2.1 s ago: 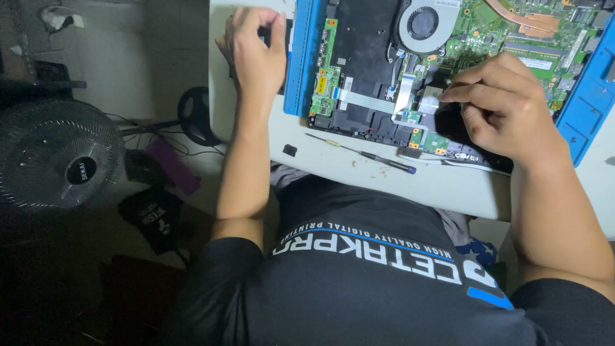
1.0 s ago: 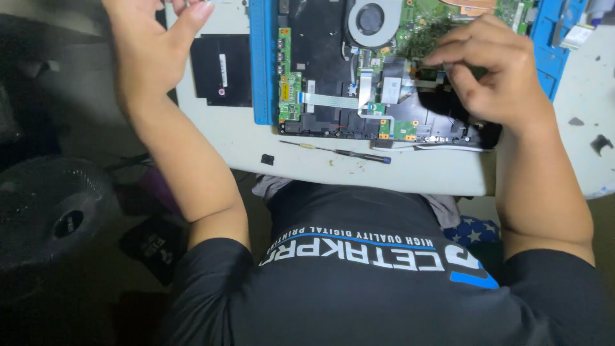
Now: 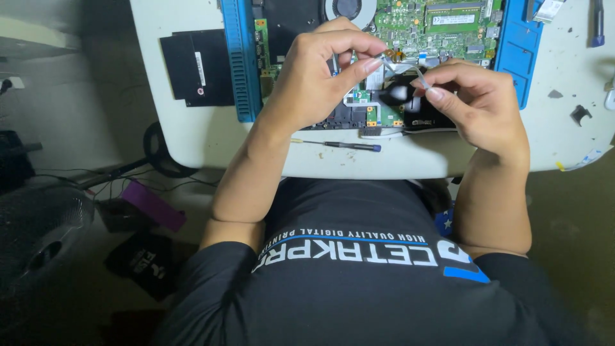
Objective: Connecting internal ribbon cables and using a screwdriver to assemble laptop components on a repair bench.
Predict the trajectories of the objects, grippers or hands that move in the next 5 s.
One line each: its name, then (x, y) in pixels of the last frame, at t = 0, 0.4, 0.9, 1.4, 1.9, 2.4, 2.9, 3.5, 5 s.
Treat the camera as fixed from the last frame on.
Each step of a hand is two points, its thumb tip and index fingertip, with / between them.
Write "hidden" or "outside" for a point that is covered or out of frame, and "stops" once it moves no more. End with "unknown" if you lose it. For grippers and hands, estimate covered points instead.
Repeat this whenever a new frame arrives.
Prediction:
white ribbon cable with small circuit board: (408, 66) (415, 52) (385, 37) (410, 60) (431, 68) (416, 79) (415, 87) (416, 89) (431, 91)
left hand: (376, 61)/(384, 49) (365, 46)/(368, 32) (367, 65)/(358, 55) (407, 103)/(401, 93) (422, 109)/(413, 104) (403, 124)/(404, 103) (400, 127)/(416, 126) (395, 129)/(420, 124) (405, 138)/(411, 115)
right hand: (428, 90)/(421, 81) (516, 54)/(492, 56) (519, 57)/(497, 62) (449, 81)/(435, 78) (427, 115)/(432, 100) (443, 115)/(446, 112) (432, 124)/(436, 117) (432, 125)/(439, 112) (446, 112)/(451, 112)

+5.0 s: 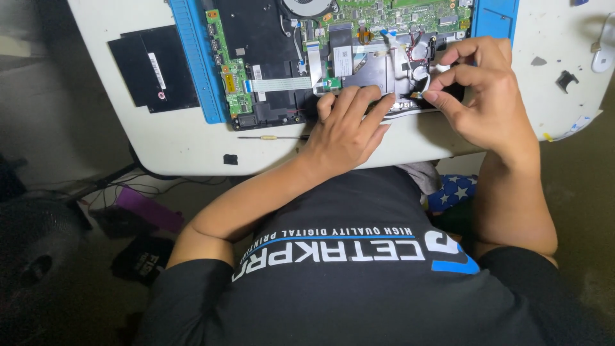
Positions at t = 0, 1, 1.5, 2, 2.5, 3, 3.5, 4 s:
white ribbon cable with small circuit board: (408, 69) (391, 64) (390, 63) (390, 64) (391, 65) (386, 64) (386, 57) (461, 40)
left hand: (385, 123)/(388, 98) (378, 101)/(400, 99) (375, 103)/(400, 101) (377, 102)/(399, 99) (387, 110)/(387, 97) (389, 109)/(388, 94) (377, 92)/(374, 75) (397, 51)/(393, 44)
right hand: (426, 91)/(431, 91) (410, 94)/(422, 90) (439, 80)/(435, 75) (413, 90)/(416, 90) (409, 96)/(413, 94) (399, 98)/(415, 84) (383, 74)/(398, 70) (465, 44)/(473, 56)

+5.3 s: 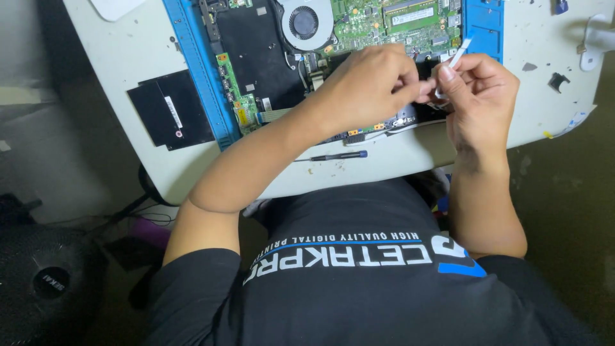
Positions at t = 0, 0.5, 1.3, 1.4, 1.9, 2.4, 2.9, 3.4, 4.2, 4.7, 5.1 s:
white ribbon cable with small circuit board: (452, 63) (410, 73) (382, 94) (384, 91) (384, 92) (387, 89) (391, 81) (396, 89) (392, 98) (387, 98) (393, 92)
left hand: (433, 85)/(409, 101) (413, 113)/(412, 130) (387, 135)/(382, 117) (391, 147)/(399, 126) (382, 137)/(397, 124) (385, 137)/(398, 123) (400, 129)/(396, 118) (397, 90)/(381, 116) (395, 80)/(392, 105) (391, 78)/(396, 96) (395, 67)/(400, 85)
right hand: (440, 67)/(443, 70) (424, 80)/(421, 64) (413, 125)/(413, 115) (412, 124)/(413, 116) (410, 123)/(417, 117) (418, 120)/(419, 117) (426, 114)/(428, 119) (420, 124)/(422, 126) (413, 43)/(414, 46) (412, 30)/(411, 33) (402, 64)/(405, 63)

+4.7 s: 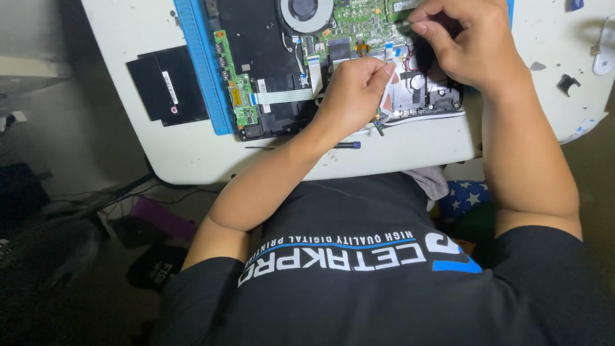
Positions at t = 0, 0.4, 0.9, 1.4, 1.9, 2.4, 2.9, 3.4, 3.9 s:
white ribbon cable with small circuit board: (386, 88) (393, 83) (394, 87) (394, 83) (396, 81) (396, 79) stops
left hand: (391, 66)/(396, 87) (397, 57)/(401, 76) (401, 65)/(401, 82) (401, 58)/(399, 74) (399, 54)/(393, 80) (399, 53)/(399, 72) stops
right hand: (418, 19)/(416, 22) (404, 53)/(407, 53) (403, 51)/(406, 52) (409, 49)/(408, 51) (417, 52)/(406, 49) (416, 50)/(404, 48) (413, 50)/(402, 47) (416, 48)/(403, 45) (418, 48)/(404, 44)

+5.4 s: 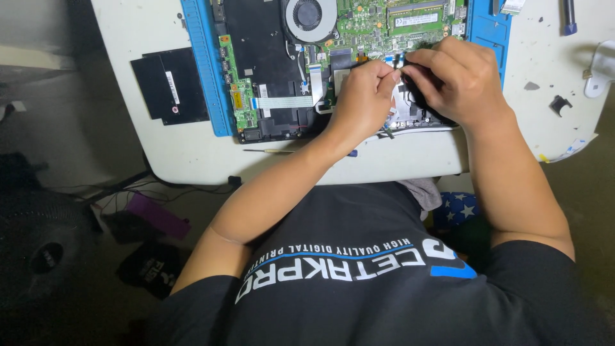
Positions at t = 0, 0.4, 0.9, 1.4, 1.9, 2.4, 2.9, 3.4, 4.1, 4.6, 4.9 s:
left hand: (397, 73)/(396, 88) (394, 76)/(402, 71) (404, 84)/(400, 80) (398, 56)/(383, 59) (391, 37)/(370, 49) (360, 40)/(341, 53) stops

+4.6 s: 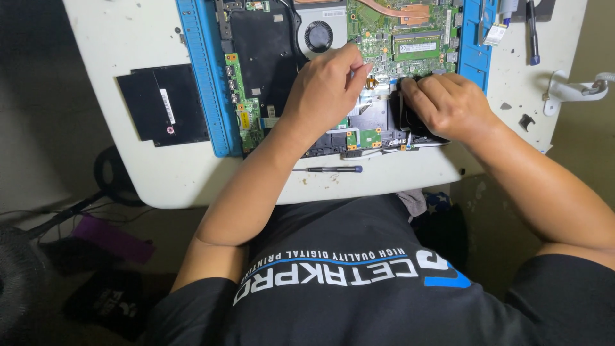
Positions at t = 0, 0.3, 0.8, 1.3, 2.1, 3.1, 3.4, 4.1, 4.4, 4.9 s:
right hand: (405, 83)/(409, 82) (406, 81)/(411, 84) (406, 82)/(410, 85) (406, 82)/(411, 84) (406, 83)/(410, 84) (406, 85)/(408, 84) (406, 87)/(410, 88) (411, 77)/(414, 70) (410, 79)/(408, 78) (435, 95)/(435, 98)

